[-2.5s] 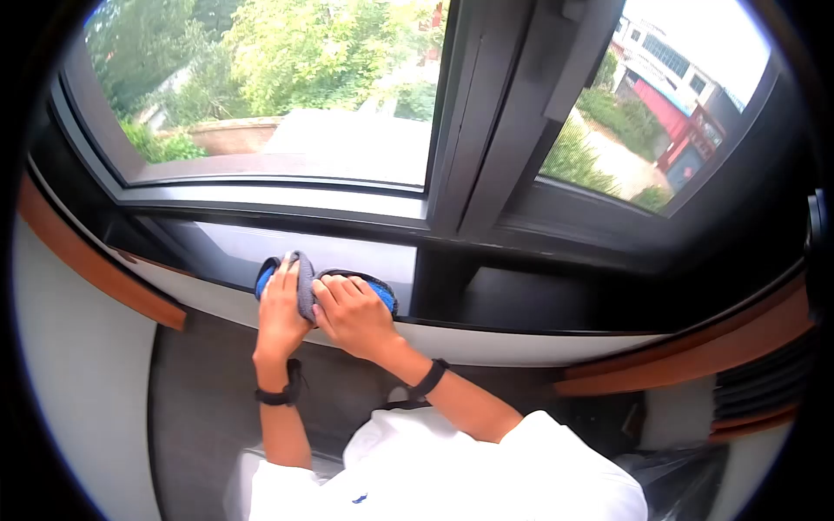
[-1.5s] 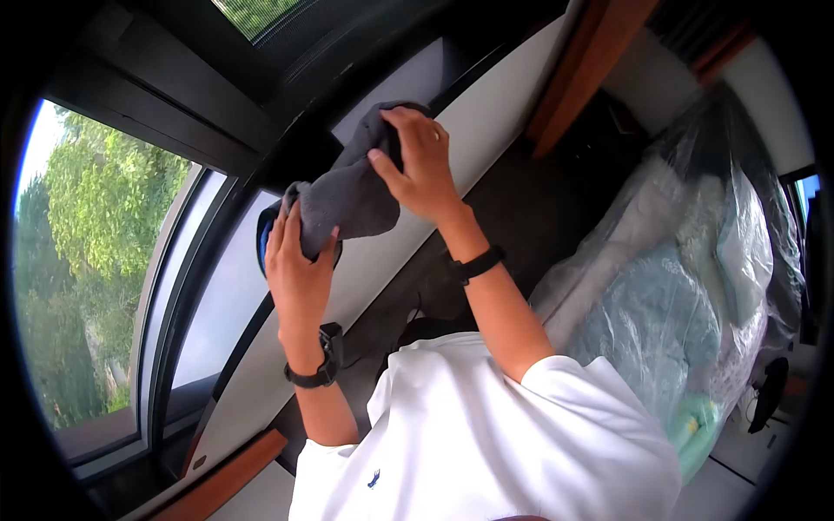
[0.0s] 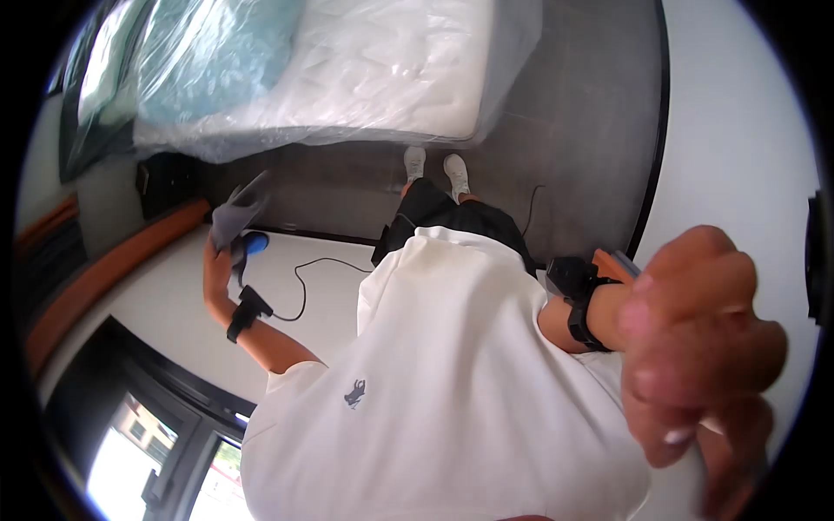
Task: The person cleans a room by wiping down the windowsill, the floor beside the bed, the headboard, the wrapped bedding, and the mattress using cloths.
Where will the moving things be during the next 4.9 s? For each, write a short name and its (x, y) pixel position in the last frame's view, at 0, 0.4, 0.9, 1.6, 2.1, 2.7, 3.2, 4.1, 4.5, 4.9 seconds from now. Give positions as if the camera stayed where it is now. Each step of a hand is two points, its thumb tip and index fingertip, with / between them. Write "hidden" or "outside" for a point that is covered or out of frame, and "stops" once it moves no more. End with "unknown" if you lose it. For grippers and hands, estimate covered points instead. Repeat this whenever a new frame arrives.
gray and blue cleaning cloth: (240, 219) (515, 176) (531, 197) (512, 168) (484, 127) (483, 135) (485, 141) (484, 139) (490, 136) (474, 145)
clear plastic cover sheet: (300, 78) (300, 78) (410, 42) (440, 52) (450, 70) (469, 91) (476, 101) stops
left hand: (224, 238)/(218, 219) (502, 183)/(497, 177) (525, 152)/(519, 145) (480, 121)/(474, 126) (478, 123)/(469, 123) (484, 125)/(478, 123) (568, 176)/(566, 174) (509, 151)/(508, 143) (507, 139)/(504, 131) (524, 159)/(525, 156)
right hand: (651, 428)/(690, 492) (565, 224)/(583, 190) (539, 195)/(552, 192) (505, 168)/(507, 157) (484, 130)/(486, 117) (484, 142)/(485, 128) (482, 148)/(487, 131) (483, 141)/(490, 124) (487, 145)/(494, 130) (468, 152)/(480, 140)

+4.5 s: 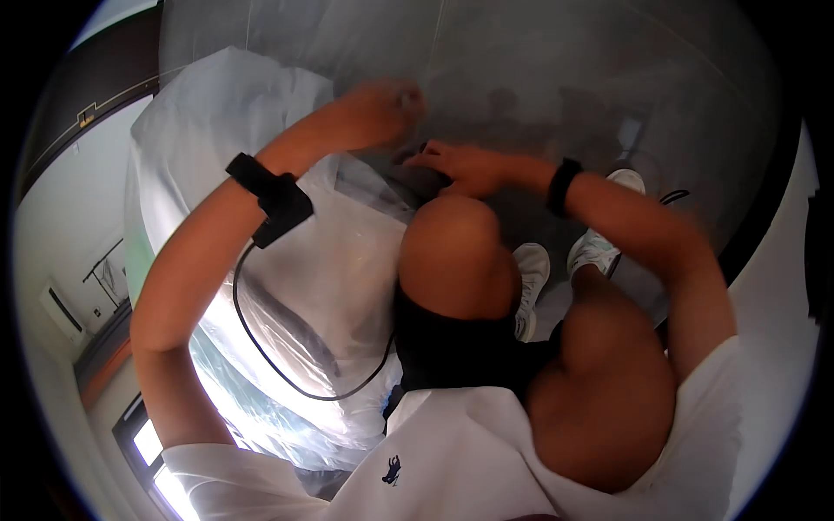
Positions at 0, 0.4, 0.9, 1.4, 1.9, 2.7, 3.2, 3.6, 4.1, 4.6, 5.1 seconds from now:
gray and blue cleaning cloth: (425, 175) (469, 187) (437, 210) (401, 260) (364, 263) (440, 173) (395, 178) (412, 148) (364, 168) (462, 169) (484, 200)
clear plastic cover sheet: (267, 267) (267, 267) (267, 267) (267, 267) (267, 267) (267, 267) (243, 268) (266, 278) (290, 282) (304, 272) (305, 284)
left hand: (410, 153)/(400, 147) (488, 95)/(479, 91) unknown
right hand: (444, 194)/(413, 157) (482, 207)/(463, 167) (358, 161)/(339, 111) (281, 219)/(266, 141) (297, 253)/(271, 190) (417, 133)/(418, 124) (383, 186)/(375, 166) (406, 151)/(396, 140) (334, 166)/(337, 141) (422, 149)/(426, 144) (462, 176)/(454, 166)

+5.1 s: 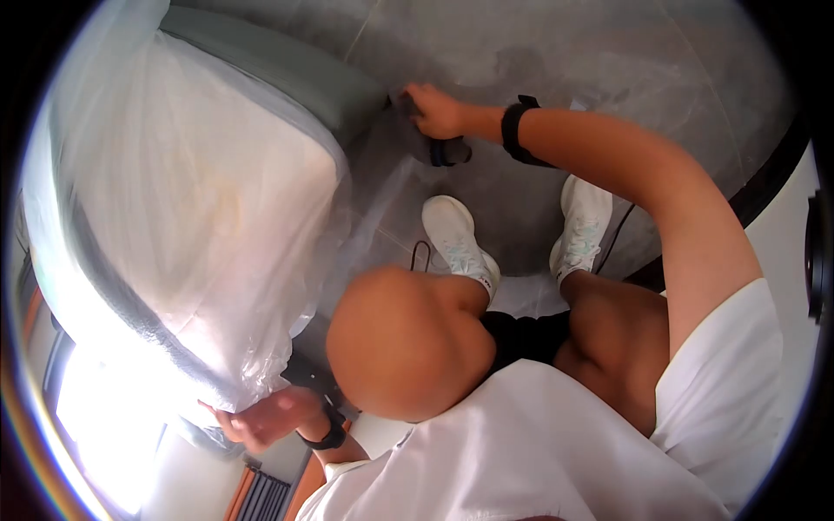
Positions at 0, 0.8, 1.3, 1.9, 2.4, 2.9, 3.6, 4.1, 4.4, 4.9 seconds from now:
gray and blue cleaning cloth: (430, 138) (426, 179) (411, 119) (417, 109) (411, 94) (378, 110) (393, 107) (387, 105) (392, 115) (404, 116)
left hand: (272, 396)/(231, 404) (407, 209)/(389, 185) (386, 131)/(369, 124) (403, 119)/(400, 105) (398, 94)/(382, 87) (384, 114)/(362, 112) (380, 124)/(372, 115) (375, 108)/(378, 110) (372, 109)/(403, 107) (377, 107)/(411, 109)
right hand: (410, 102)/(401, 88) (400, 133)/(415, 128) (414, 115)/(420, 87) (414, 79)/(407, 67) (388, 76)/(369, 61) (391, 110)/(361, 79) (380, 107)/(356, 92) (386, 87)/(362, 76) (383, 90)/(361, 79) (388, 93)/(368, 90)

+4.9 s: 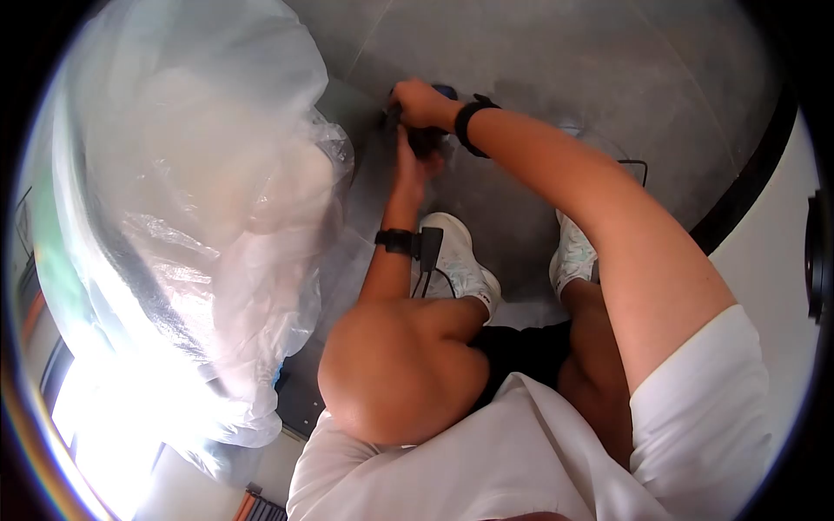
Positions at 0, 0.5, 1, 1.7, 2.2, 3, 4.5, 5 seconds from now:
gray and blue cleaning cloth: (420, 130) (421, 112) (413, 126) (412, 152) (424, 141) (420, 148) (410, 139) (514, 148)
left hand: (396, 120)/(425, 125) (402, 130)/(396, 138) (388, 141)/(377, 132) (378, 135)/(390, 126) (374, 154)/(376, 148) (370, 137)/(384, 130) (370, 149)/(370, 145) (478, 194)/(438, 169)
right hand: (406, 108)/(387, 105) (424, 91)/(407, 69) (406, 107)/(387, 102) (388, 120)/(387, 111) (404, 108)/(403, 100) (385, 108)/(385, 106) (392, 106)/(386, 96) (603, 196)/(560, 122)

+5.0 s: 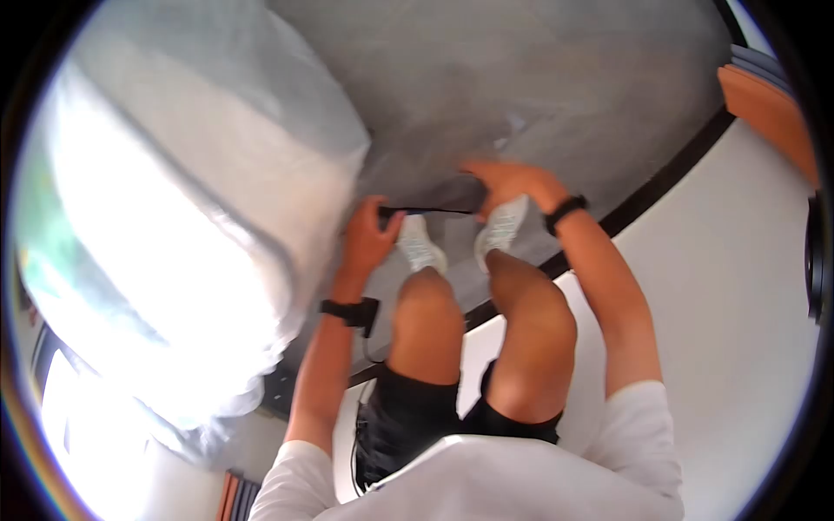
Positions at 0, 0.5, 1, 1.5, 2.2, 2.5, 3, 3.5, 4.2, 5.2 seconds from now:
gray and blue cleaning cloth: (427, 185) (603, 195) (565, 102) (422, 40) outside outside (184, 7) (115, 124) outside (219, 66)
clear plastic cover sheet: (176, 221) (176, 221) (150, 190) (145, 212) (115, 209) (123, 204) (61, 155) (78, 149) (100, 174) (119, 163)
left hand: (403, 212)/(384, 196) (315, 123)/(298, 85) (187, 114)/(189, 108) (186, 268)/(198, 269) (169, 145)/(179, 165) (193, 248)/(202, 257) (97, 61)/(97, 69) (122, 99)/(126, 93) (119, 140)/(132, 180) (115, 169)/(127, 185)
right hand: (482, 213)/(463, 165) (582, 208)/(579, 193) (588, 88)/(596, 133) (417, 42)/(476, 70) outside outside (185, 3)/(200, 5) (119, 103)/(130, 111) outside (205, 58)/(221, 44)

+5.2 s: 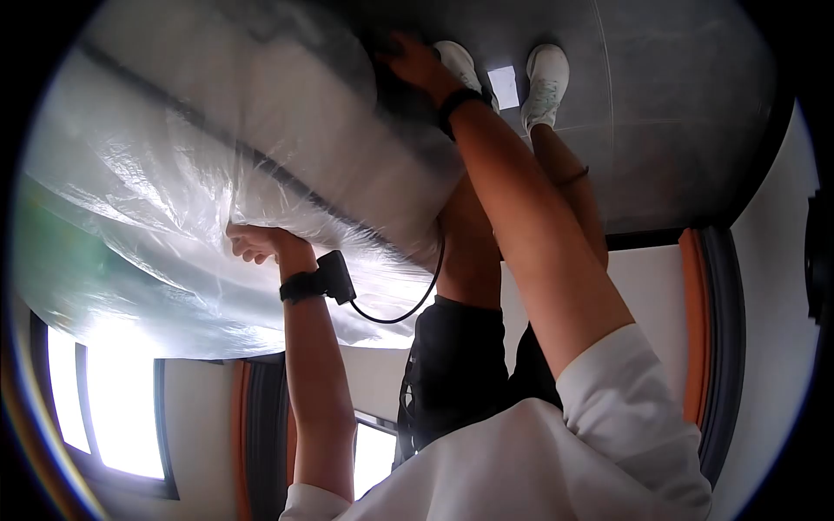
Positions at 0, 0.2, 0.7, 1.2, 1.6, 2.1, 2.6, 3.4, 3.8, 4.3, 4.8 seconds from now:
gray and blue cleaning cloth: (401, 86) (410, 88) (390, 63) outside (484, 90) (661, 345) (565, 517) (578, 461) (557, 459) (532, 452) (568, 456)
clear plastic cover sheet: (208, 195) (207, 186) (185, 180) (179, 177) (167, 191) (324, 418) stops
left hand: (231, 224)/(252, 231) (232, 222)/(254, 227) (234, 224)/(251, 228) (247, 214)/(258, 229) (236, 216)/(247, 217) (350, 291)/(290, 247) outside (602, 458)/(602, 456) (561, 458)/(559, 463) (528, 443)/(529, 445) (573, 450)/(570, 454)
right hand: (373, 52)/(390, 25) (403, 72)/(405, 48) (373, 68)/(377, 50) outside (456, 70)/(460, 74) (675, 344)/(674, 321) (533, 514)/(558, 513) (562, 471)/(564, 470) (543, 452)/(540, 448) (529, 458)/(528, 459) (571, 460)/(572, 461)

